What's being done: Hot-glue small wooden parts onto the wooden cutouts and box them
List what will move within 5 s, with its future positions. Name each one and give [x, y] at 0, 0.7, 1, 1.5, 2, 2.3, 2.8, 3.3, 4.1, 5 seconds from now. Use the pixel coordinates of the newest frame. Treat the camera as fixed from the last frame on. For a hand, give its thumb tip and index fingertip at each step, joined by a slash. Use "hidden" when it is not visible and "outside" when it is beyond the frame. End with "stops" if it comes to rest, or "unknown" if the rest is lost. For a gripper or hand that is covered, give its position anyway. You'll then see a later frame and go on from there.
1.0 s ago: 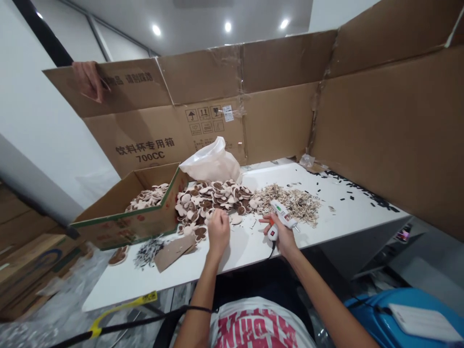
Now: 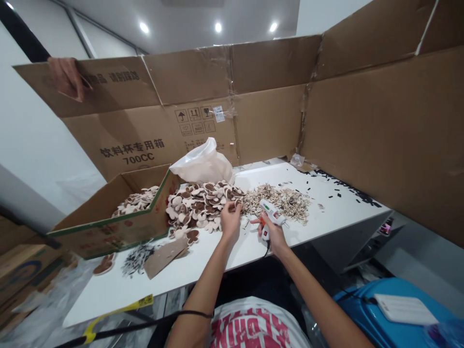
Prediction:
white hot glue gun: [270, 214] [267, 219] [264, 220] [260, 225] [259, 226] [258, 225] [259, 226] [259, 226] [259, 225] [272, 215]
brown bunny-shaped cutout: [233, 206] [232, 219] [233, 219] [228, 219] [228, 218] [229, 218] [230, 218] [230, 218] [230, 219] [254, 226]
left hand: [242, 205]/[240, 205] [237, 219]/[233, 219] [233, 218]/[232, 219] [225, 219]/[222, 217] [228, 218]/[224, 218] [230, 219]/[226, 218] [230, 219]/[227, 218] [230, 218]/[226, 218] [229, 219]/[225, 218] [253, 227]/[250, 222]
right hand: [262, 213]/[259, 218] [256, 220]/[255, 228] [255, 223]/[254, 234] [252, 231]/[251, 243] [251, 232]/[252, 247] [252, 233]/[252, 247] [253, 235]/[254, 248] [254, 235]/[255, 247] [253, 235]/[255, 247] [258, 219]/[259, 222]

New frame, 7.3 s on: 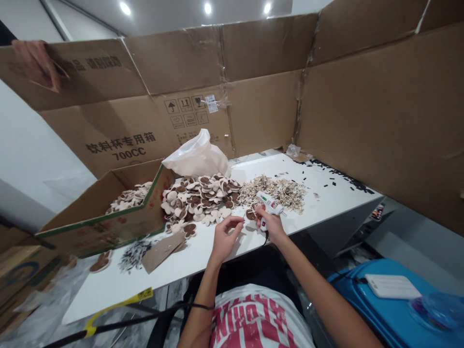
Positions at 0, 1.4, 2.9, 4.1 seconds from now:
brown bunny-shaped cutout: [251, 215] [246, 220] [245, 224] [244, 224]
left hand: [243, 223]/[243, 221] [248, 224]/[242, 218] [250, 226]/[250, 232] [249, 226]/[249, 231]
right hand: [255, 207]/[257, 212] [250, 212]/[252, 215] [248, 215]/[250, 219] [248, 215]/[250, 220]

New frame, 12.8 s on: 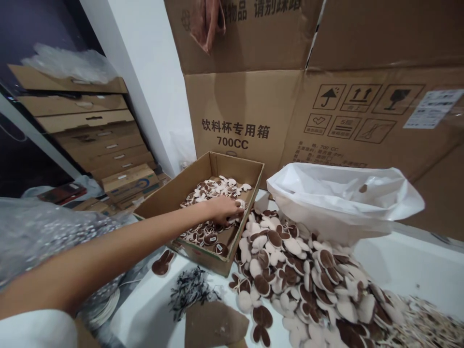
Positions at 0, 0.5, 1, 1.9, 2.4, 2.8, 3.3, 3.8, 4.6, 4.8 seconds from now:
left hand: [228, 225]/[239, 216] [224, 205]/[224, 200] [296, 245]/[281, 255] outside/[358, 337] outside/[341, 340] outside outside outside outside outside

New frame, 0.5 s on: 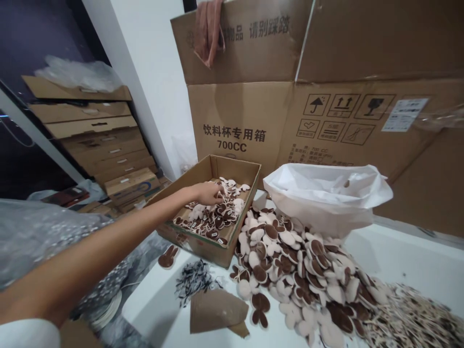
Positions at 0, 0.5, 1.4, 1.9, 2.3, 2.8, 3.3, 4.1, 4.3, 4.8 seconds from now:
brown bunny-shaped cutout: hidden hidden hidden [341, 342] outside outside outside outside outside outside
left hand: [224, 202]/[224, 198] [283, 224]/[272, 236] [355, 336]/[346, 317] outside/[329, 317] outside outside outside outside outside outside

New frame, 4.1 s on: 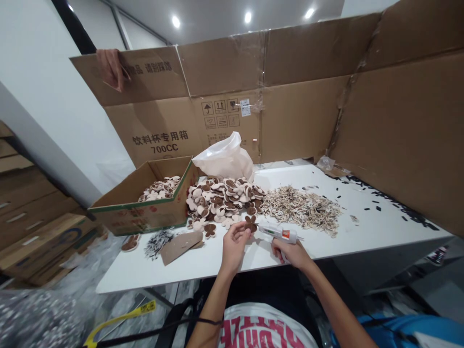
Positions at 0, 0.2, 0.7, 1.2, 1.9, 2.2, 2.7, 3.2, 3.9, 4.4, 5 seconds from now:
white hot glue gun: [281, 233] [280, 233] [280, 233] [279, 233] [308, 223] [311, 225] [311, 224] [311, 223] [310, 222] [307, 222] [303, 221]
brown bunny-shaped cutout: [250, 224] [250, 224] [250, 224] [249, 223] [265, 236] stops
small beige bow-like part: hidden hidden hidden hidden hidden hidden hidden [275, 202] [270, 202] [274, 213] [276, 223]
left hand: [251, 230]/[247, 224] [251, 229]/[247, 225] [250, 229]/[246, 225] [250, 229]/[245, 225] [264, 240]/[261, 239] [264, 235]/[262, 235] [282, 206]/[280, 203] [277, 203]/[274, 206] [271, 200]/[270, 202] [277, 212]/[273, 214] [277, 223]/[275, 224]
right hand: [275, 244]/[277, 255] [275, 244]/[277, 255] [274, 243]/[276, 254] [274, 242]/[275, 253] [293, 221]/[292, 228] [297, 221]/[295, 227] [298, 219]/[296, 226] [297, 219]/[295, 225] [297, 219]/[296, 225] [294, 217]/[290, 222] [287, 220]/[286, 223]

